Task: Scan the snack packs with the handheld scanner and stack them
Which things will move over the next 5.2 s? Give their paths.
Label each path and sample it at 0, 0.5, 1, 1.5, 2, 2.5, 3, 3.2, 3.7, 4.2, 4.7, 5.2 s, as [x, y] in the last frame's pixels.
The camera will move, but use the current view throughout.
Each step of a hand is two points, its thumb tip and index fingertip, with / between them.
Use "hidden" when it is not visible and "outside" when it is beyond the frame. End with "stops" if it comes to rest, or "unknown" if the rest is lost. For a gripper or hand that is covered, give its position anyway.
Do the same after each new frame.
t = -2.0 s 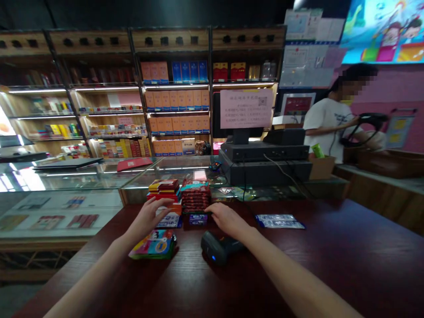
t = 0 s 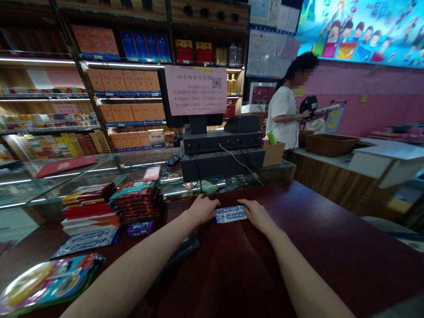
blue and white snack pack: [230, 210] [232, 209] [222, 206] [186, 210] [153, 211] [148, 213] [152, 219] [151, 221] [147, 224] [143, 228] [139, 225] [139, 226]
black handheld barcode scanner: [184, 250] [184, 250] [184, 250] [184, 250] [184, 250] [184, 250] [184, 250] [184, 250] [184, 250] [184, 250] [170, 259] [169, 253]
left hand: [215, 213]/[219, 207] [215, 211]/[222, 204] [204, 202]/[210, 194] [163, 204]/[168, 194] [121, 209]/[128, 198] [124, 227]/[124, 205] [128, 231]/[130, 212] [128, 232]/[130, 213] [123, 232]/[129, 215] [123, 232]/[132, 216] [117, 230]/[126, 213] [114, 231]/[125, 212]
right hand: [246, 208]/[237, 200] [248, 208]/[239, 201] [238, 205]/[232, 197] [203, 216]/[199, 200] [174, 212]/[177, 199] [169, 208]/[172, 210] [172, 210]/[176, 211] [171, 211]/[175, 212] [170, 219]/[172, 213] [173, 225]/[171, 213] [173, 273]/[153, 242] [168, 268]/[153, 236]

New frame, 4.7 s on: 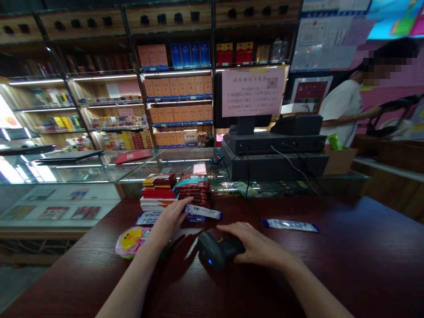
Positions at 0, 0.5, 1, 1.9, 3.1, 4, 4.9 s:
blue and white snack pack: [203, 212] [202, 212] [198, 212] [202, 213] [213, 216] [216, 211] [187, 213]
black handheld barcode scanner: [221, 249] [220, 244] [231, 232] [230, 239] [224, 252] stops
left hand: [186, 212]/[193, 199] [183, 213]/[192, 199] [184, 213]/[192, 199] [184, 212]/[192, 199] [195, 217]/[204, 205] [199, 215]/[198, 200] [170, 222]/[173, 201]
right hand: [237, 262]/[217, 229] [232, 256]/[217, 224] [242, 245]/[228, 211] [242, 254]/[225, 220] [234, 221]/[227, 211] [239, 209]/[236, 208] [217, 214]/[214, 213]

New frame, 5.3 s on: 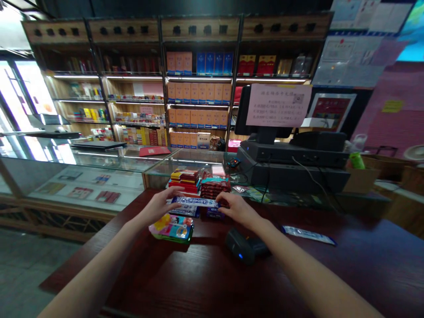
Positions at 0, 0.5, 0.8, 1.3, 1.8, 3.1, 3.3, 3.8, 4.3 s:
blue and white snack pack: [195, 202] [180, 204] [178, 205] [177, 204] [178, 205] [186, 204] stops
left hand: [181, 205]/[183, 191] [167, 205]/[171, 193] [166, 207]/[169, 196] [167, 207]/[169, 198] [168, 205]/[168, 196] [197, 198]/[198, 193] [212, 200]/[213, 194] [251, 209]/[255, 205] [282, 224]/[286, 217]
right hand: [220, 209]/[216, 205] [203, 206]/[198, 207] [198, 205]/[193, 207] [195, 206]/[191, 208] [196, 210]/[192, 212] [235, 213]/[226, 212] [248, 215]/[237, 213] [295, 225]/[280, 219] [323, 234]/[307, 227]

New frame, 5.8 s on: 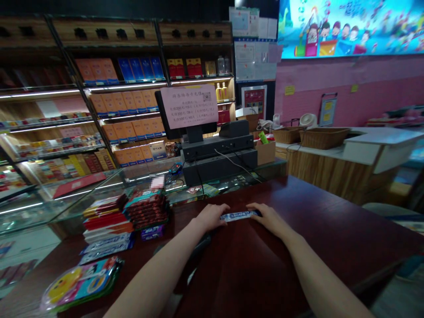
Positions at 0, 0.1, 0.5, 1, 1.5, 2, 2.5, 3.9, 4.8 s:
blue and white snack pack: [238, 216] [238, 215] [239, 217] [235, 215] [220, 212] [184, 216] [154, 224] [150, 231] [128, 227]
left hand: [227, 225]/[230, 210] [227, 224]/[230, 210] [224, 217]/[231, 208] [223, 210]/[230, 204] [204, 209]/[211, 199] [167, 215]/[174, 205] [141, 235]/[142, 218] [138, 239]/[138, 224] [117, 239]/[114, 222]
right hand: [252, 215]/[245, 209] [252, 215]/[245, 209] [251, 212]/[245, 205] [249, 213]/[243, 207] [237, 215]/[226, 202] [205, 215]/[196, 205] [176, 219]/[169, 209] [166, 221]/[170, 221] [185, 259]/[173, 235]

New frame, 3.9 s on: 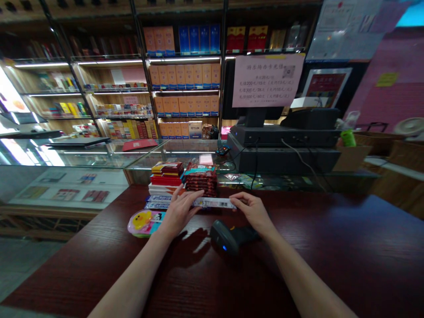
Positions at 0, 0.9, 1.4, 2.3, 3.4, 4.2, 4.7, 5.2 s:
blue and white snack pack: [214, 203] [195, 193] [189, 191] [189, 191] [190, 191] [210, 200] [218, 206] [217, 204]
black handheld barcode scanner: [231, 238] [231, 238] [230, 237] [231, 216] [226, 230] [227, 235] stops
left hand: [201, 206]/[204, 193] [183, 199]/[185, 184] [179, 197]/[180, 183] [175, 196]/[178, 182] [178, 196]/[179, 182] [192, 202]/[198, 192] [196, 205]/[205, 198] [198, 205]/[205, 196]
right hand: [230, 199]/[230, 200] [246, 241]/[231, 213] [245, 247]/[224, 219] [240, 228]/[228, 200] [239, 245]/[221, 216] [234, 201]/[229, 197] [233, 200]/[226, 204] [234, 200]/[229, 199]

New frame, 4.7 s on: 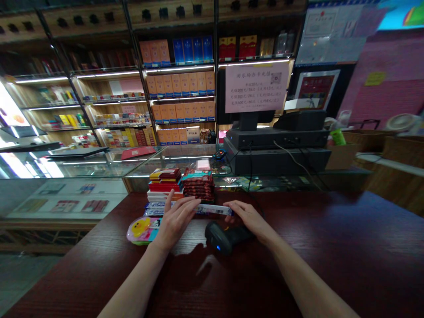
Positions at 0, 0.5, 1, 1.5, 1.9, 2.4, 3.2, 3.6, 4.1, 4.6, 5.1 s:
blue and white snack pack: [214, 209] [213, 207] [207, 203] [187, 203] [165, 202] [160, 208] [162, 207] [163, 207] stops
left hand: [193, 210]/[201, 202] [195, 209]/[201, 200] [194, 206]/[198, 193] [174, 207]/[180, 194] [150, 209]/[157, 190] [146, 211]/[153, 196] [151, 215]/[157, 202] [151, 215]/[156, 202] [146, 215]/[152, 201] [136, 209]/[144, 198] [149, 221]/[154, 214]
right hand: [228, 202]/[222, 207] [228, 202]/[225, 202] [227, 203]/[224, 197] [203, 200]/[201, 196] [178, 198]/[177, 195] [176, 211]/[172, 208] [176, 213]/[171, 207] [177, 211]/[172, 207] [177, 212]/[172, 207] [194, 205]/[186, 202] [233, 218]/[225, 213]

